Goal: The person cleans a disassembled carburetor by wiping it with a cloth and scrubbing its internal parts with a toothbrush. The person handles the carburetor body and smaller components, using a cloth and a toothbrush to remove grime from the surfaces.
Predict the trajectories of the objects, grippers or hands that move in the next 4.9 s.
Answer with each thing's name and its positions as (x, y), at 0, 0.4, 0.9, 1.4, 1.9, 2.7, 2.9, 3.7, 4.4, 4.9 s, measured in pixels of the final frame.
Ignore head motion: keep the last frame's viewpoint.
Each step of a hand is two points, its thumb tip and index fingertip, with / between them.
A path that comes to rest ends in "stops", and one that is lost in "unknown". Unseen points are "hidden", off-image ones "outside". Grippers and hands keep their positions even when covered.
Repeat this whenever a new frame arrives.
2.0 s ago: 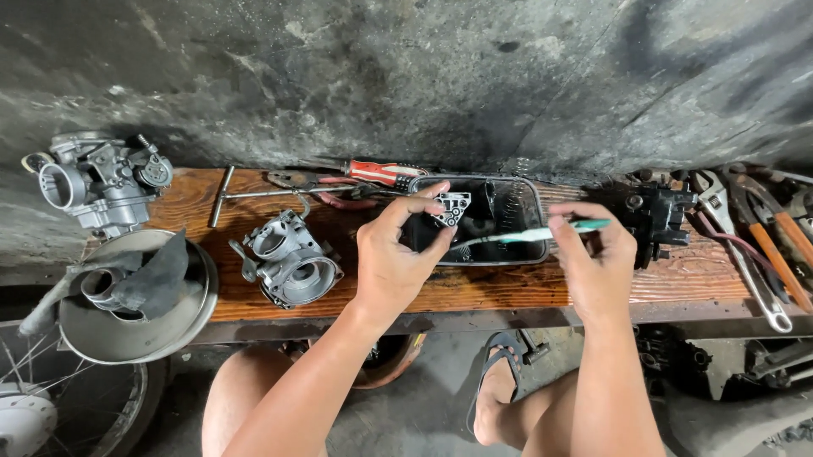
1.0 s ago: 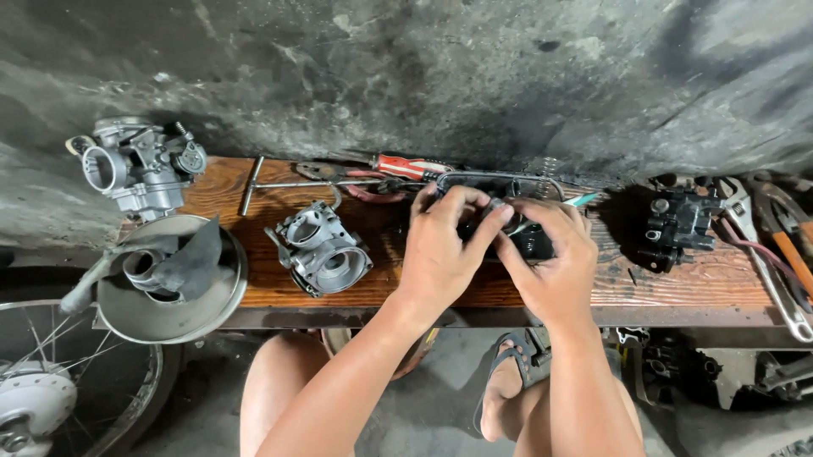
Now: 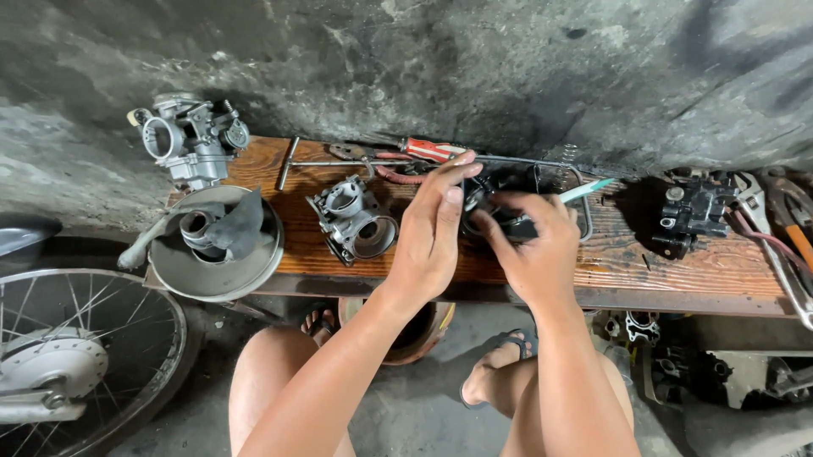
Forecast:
small silver carburetor part: (478, 198) (478, 199) (472, 183) (457, 174) (473, 184) (501, 214) (495, 217) (489, 214) (480, 197) (475, 186)
dark grey cloth: (236, 227) (236, 227) (236, 227) (226, 217) (128, 189) (488, 214) (484, 209) (472, 253) stops
left hand: (454, 189)/(484, 165) (479, 206)/(482, 163) (312, 185)/(307, 156) (241, 226)/(216, 204) (156, 175)/(94, 170) (479, 200)/(496, 186) (470, 191)/(484, 199) (460, 188)/(480, 202) (477, 197)/(482, 173) (467, 191)/(465, 181)
right hand: (479, 216)/(496, 204) (478, 208)/(489, 203) (478, 197)/(493, 180) (467, 188)/(478, 173) (485, 199)/(493, 182) (492, 226)/(509, 214) (485, 225)/(502, 211) (503, 220)/(506, 199) (468, 234)/(512, 154) (489, 208)/(489, 188)

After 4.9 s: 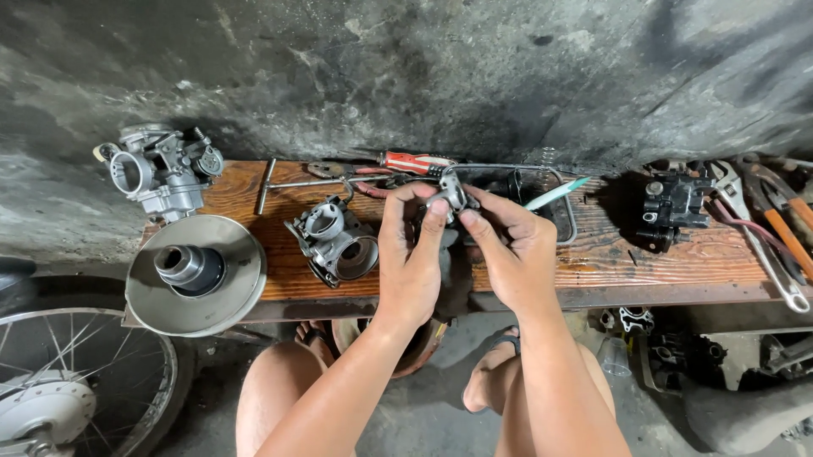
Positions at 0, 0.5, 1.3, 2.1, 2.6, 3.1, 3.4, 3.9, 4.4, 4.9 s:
small silver carburetor part: (452, 196) (436, 188) (457, 197) (454, 203) (456, 201) (456, 201) (456, 201) (456, 202) (440, 202) (429, 198)
dark grey cloth: (455, 269) (453, 252) (477, 249) (471, 256) (472, 257) (472, 257) (472, 257) (472, 257) (459, 258) (465, 223)
left hand: (444, 202)/(442, 192) (425, 194)/(424, 193) (449, 204)/(446, 199) (447, 211)/(445, 207) (451, 215)/(447, 210) (452, 216)/(447, 210) (450, 216)/(448, 209) (453, 215)/(448, 209) (438, 214)/(433, 201) (442, 211)/(429, 174)
right hand: (468, 216)/(468, 196) (511, 195)/(487, 188) (523, 166)/(487, 174) (490, 147)/(486, 202) (492, 148)/(490, 202) (493, 146)/(488, 200) (492, 147)/(489, 201) (491, 148)/(488, 199) (477, 146)/(476, 194) (483, 203)/(491, 175)

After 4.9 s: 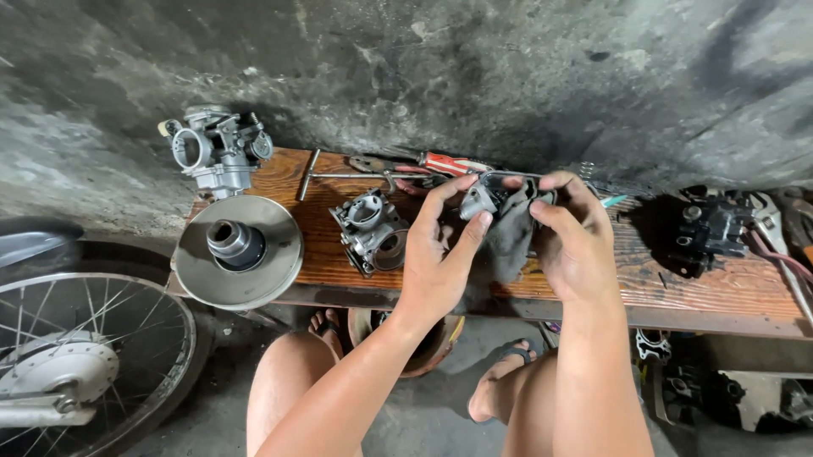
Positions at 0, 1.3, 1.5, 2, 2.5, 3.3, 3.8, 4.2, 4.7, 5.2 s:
small silver carburetor part: (478, 201) (502, 216) (500, 215) (498, 217) (497, 222) (488, 221) (492, 224) (494, 226) (484, 223) (484, 223)
dark grey cloth: (513, 228) (514, 234) (510, 244) (507, 242) (507, 255) (503, 257) (506, 258) (504, 261) (496, 263) (496, 264)
left hand: (490, 215)/(480, 178) (505, 236)/(504, 189) (505, 234)/(506, 194) (500, 238)/(502, 189) (505, 244)/(501, 195) (496, 238)/(495, 194) (502, 236)/(495, 199) (503, 237)/(497, 203) (487, 235)/(485, 199) (490, 231)/(485, 197)
right hand: (528, 211)/(539, 185) (514, 216)/(521, 201) (517, 225)/(515, 212) (517, 228)/(521, 219) (514, 234)/(514, 230) (501, 230)/(500, 229) (510, 221)/(513, 218) (518, 217)/(517, 216) (501, 224)/(500, 223) (501, 226)/(499, 225)

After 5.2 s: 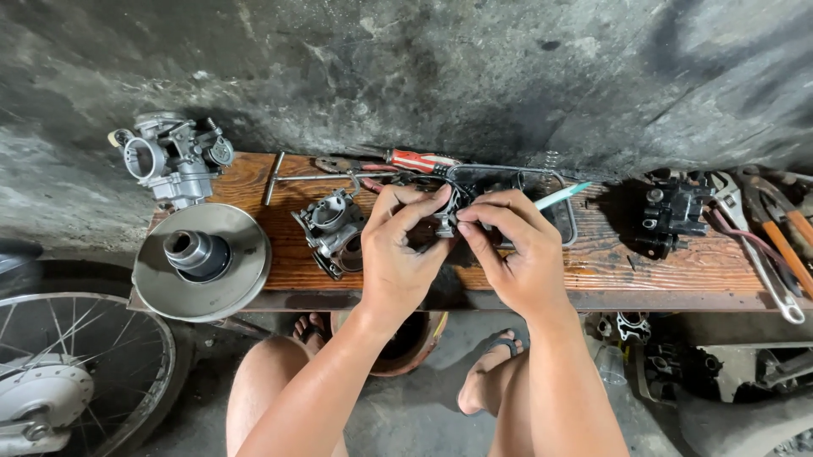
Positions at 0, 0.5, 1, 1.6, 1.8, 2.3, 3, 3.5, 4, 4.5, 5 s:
left hand: (455, 224)/(446, 190) (457, 227)/(455, 192) (451, 224)/(461, 200) (450, 227)/(458, 197) (454, 228)/(458, 195) (464, 230)/(451, 195) (451, 223)/(439, 190) (458, 226)/(444, 189) (469, 236)/(463, 182) (474, 242)/(449, 180) (467, 233)/(453, 184)
right hand: (463, 218)/(461, 217) (474, 225)/(471, 225) (462, 223)/(461, 223) (460, 226)/(454, 226) (468, 228)/(466, 228) (467, 217)/(467, 213) (454, 223)/(451, 220) (479, 204)/(477, 203) (479, 207)/(479, 202) (482, 222)/(482, 219) (463, 214)/(459, 210)

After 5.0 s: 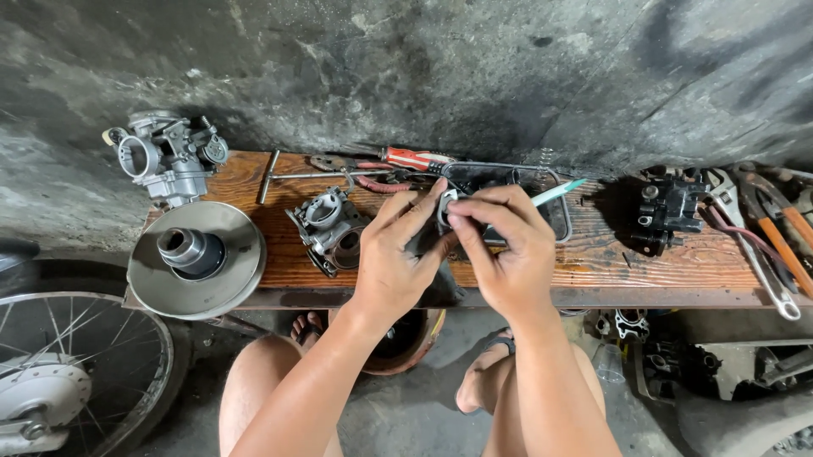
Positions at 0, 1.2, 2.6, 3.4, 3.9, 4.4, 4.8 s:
small silver carburetor part: (447, 209) (441, 210) (437, 211) (433, 218) (431, 219) (436, 219) (438, 220)
dark grey cloth: (447, 267) (462, 246) (436, 259) (440, 265) (436, 264) (432, 261) (451, 267)
left hand: (460, 231)/(445, 183) (454, 219)/(439, 181) (431, 203)/(443, 196) (433, 206)/(429, 201) (433, 206)/(431, 201) (432, 207)/(438, 204) (433, 211)/(445, 208)
right hand: (455, 212)/(452, 208) (483, 211)/(484, 207) (442, 230)/(440, 228) (462, 231)/(458, 224) (446, 228)/(444, 225) (441, 232)/(442, 231) (448, 237)/(443, 240)

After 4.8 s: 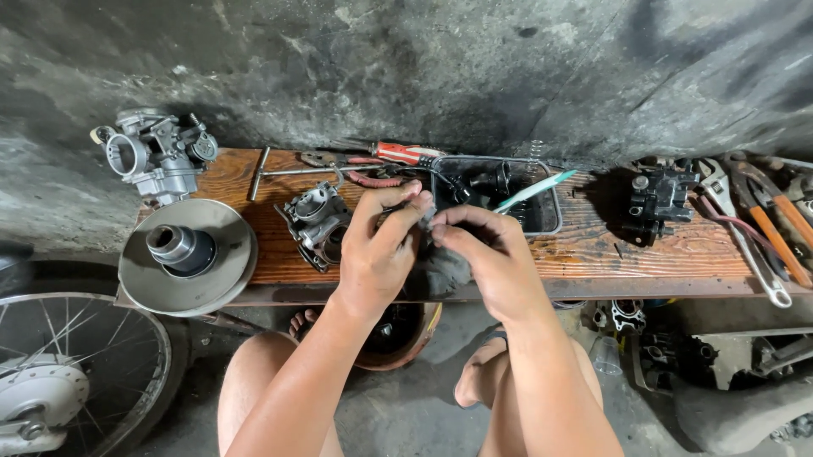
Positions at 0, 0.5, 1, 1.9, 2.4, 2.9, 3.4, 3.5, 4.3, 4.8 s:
small silver carburetor part: (427, 213) (419, 214) (421, 218) (445, 211) (466, 188) (466, 197) (458, 215) (458, 217) (470, 210) (461, 222)
dark grey cloth: (441, 260) (431, 258) (430, 261) (433, 262) (427, 245) (436, 223) (429, 241) (429, 243) (437, 225) (431, 233)
left hand: (422, 204)/(434, 201) (426, 200)/(414, 196) (417, 210)/(423, 210) (443, 222)/(447, 182) (448, 224)/(443, 206) (440, 215)/(434, 207) (452, 226)/(441, 216) (447, 225)/(436, 217) (456, 221)/(460, 199) (452, 217)/(454, 204)
right hand: (437, 230)/(433, 233) (451, 229)/(448, 222) (433, 236)/(429, 239) (435, 246)/(453, 204) (488, 188)/(477, 185) (474, 205)/(465, 195) (460, 230)/(462, 213) (458, 234)/(461, 218) (477, 227)/(474, 211) (457, 230)/(463, 210)

